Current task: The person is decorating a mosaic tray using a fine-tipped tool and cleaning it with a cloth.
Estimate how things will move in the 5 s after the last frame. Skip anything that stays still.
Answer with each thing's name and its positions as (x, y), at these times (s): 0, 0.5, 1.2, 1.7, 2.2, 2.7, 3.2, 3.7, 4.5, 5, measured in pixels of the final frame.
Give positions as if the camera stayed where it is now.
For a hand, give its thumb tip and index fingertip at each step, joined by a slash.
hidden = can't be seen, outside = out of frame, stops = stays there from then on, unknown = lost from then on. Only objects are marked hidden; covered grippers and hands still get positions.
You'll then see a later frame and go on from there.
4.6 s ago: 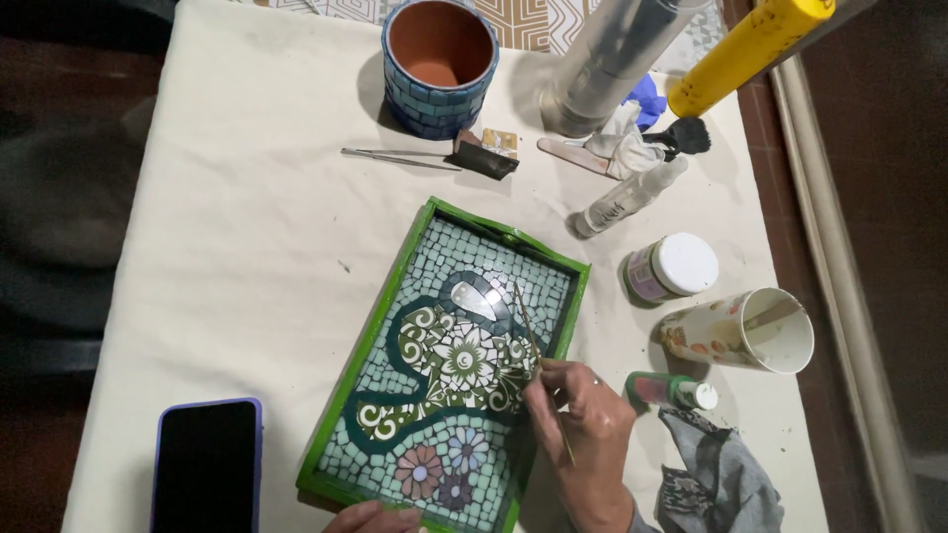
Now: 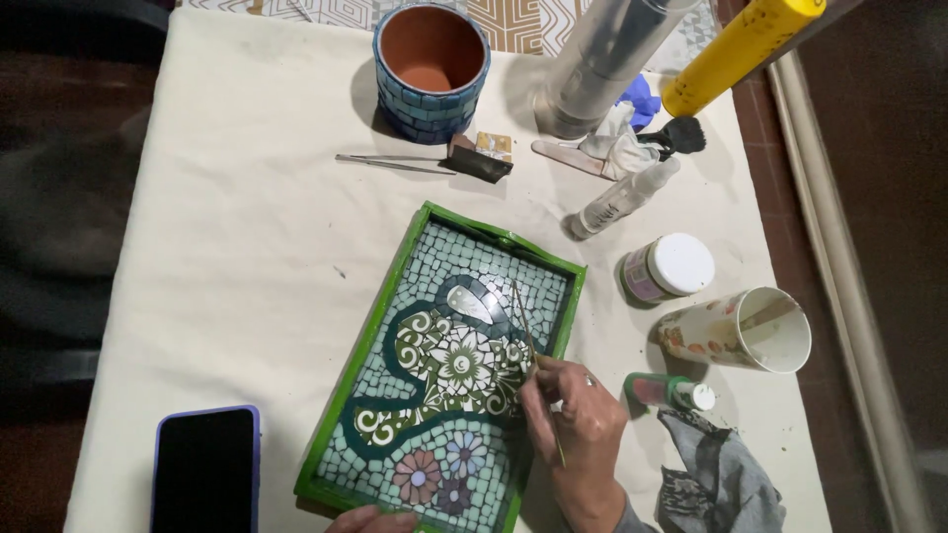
thin wooden stick tool: (539, 372) (535, 367) (528, 377) (512, 380) (511, 388) (516, 388) (511, 391) (512, 380) (505, 374) (505, 382)
right hand: (528, 383)/(538, 379) (523, 373)/(534, 380) (522, 383)/(529, 387) (511, 385)/(519, 391) (511, 387)/(521, 391) (514, 384)/(521, 385) (508, 387)/(514, 392) (507, 390)/(518, 399) stops

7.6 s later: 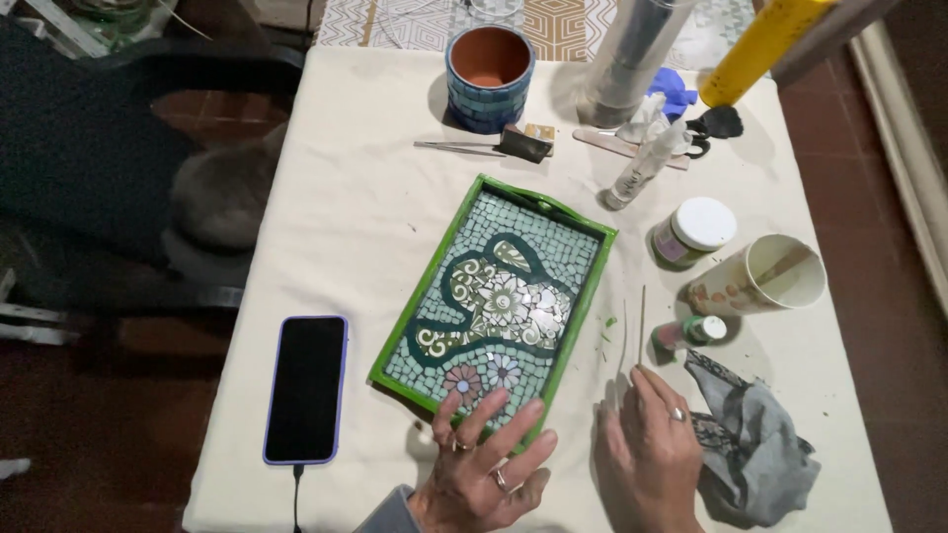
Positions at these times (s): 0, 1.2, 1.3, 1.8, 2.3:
thin wooden stick tool: (640, 360) (591, 337) stops
gray cloth rag: (748, 441) (763, 437) (760, 415) (636, 364) (702, 378)
left hand: (546, 461)/(551, 434) (784, 466)/(773, 389) (766, 422)/(766, 365) (640, 358)/(630, 301) (710, 419)/(719, 386)
right hand: (606, 413)/(636, 372) (810, 438)/(734, 424) (800, 452)/(731, 397) (852, 428)/(734, 337) (841, 458)/(751, 341)

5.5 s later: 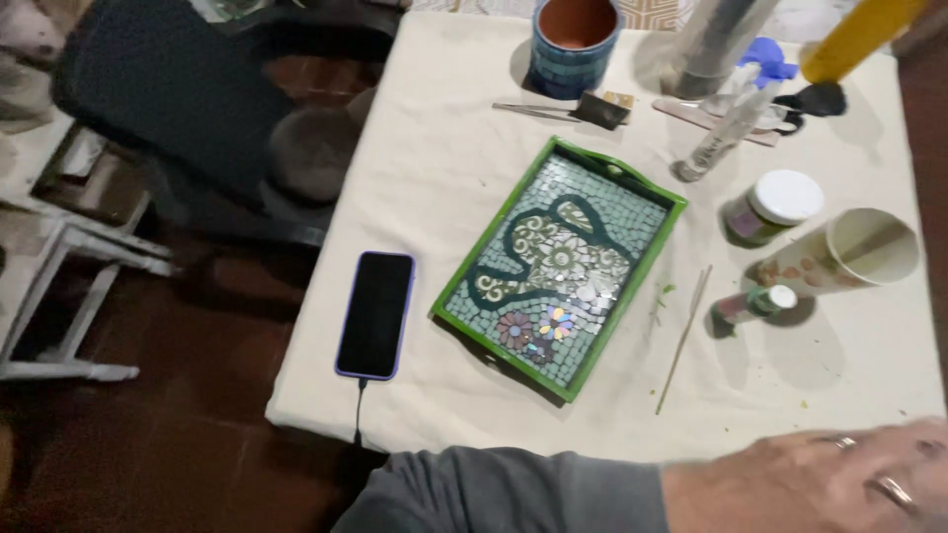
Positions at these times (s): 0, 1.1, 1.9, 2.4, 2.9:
gray cloth rag: hidden (855, 409) (773, 407) (772, 411) (772, 418)
left hand: (891, 524)/(947, 499) (867, 437)/(857, 462) (776, 389)/(792, 400) (785, 420)/(835, 438) (821, 519)/outside
right hand: outside/(933, 432) (843, 421)/(883, 408) (787, 478)/(790, 417) (816, 420)/(816, 411) (781, 490)/(788, 456)

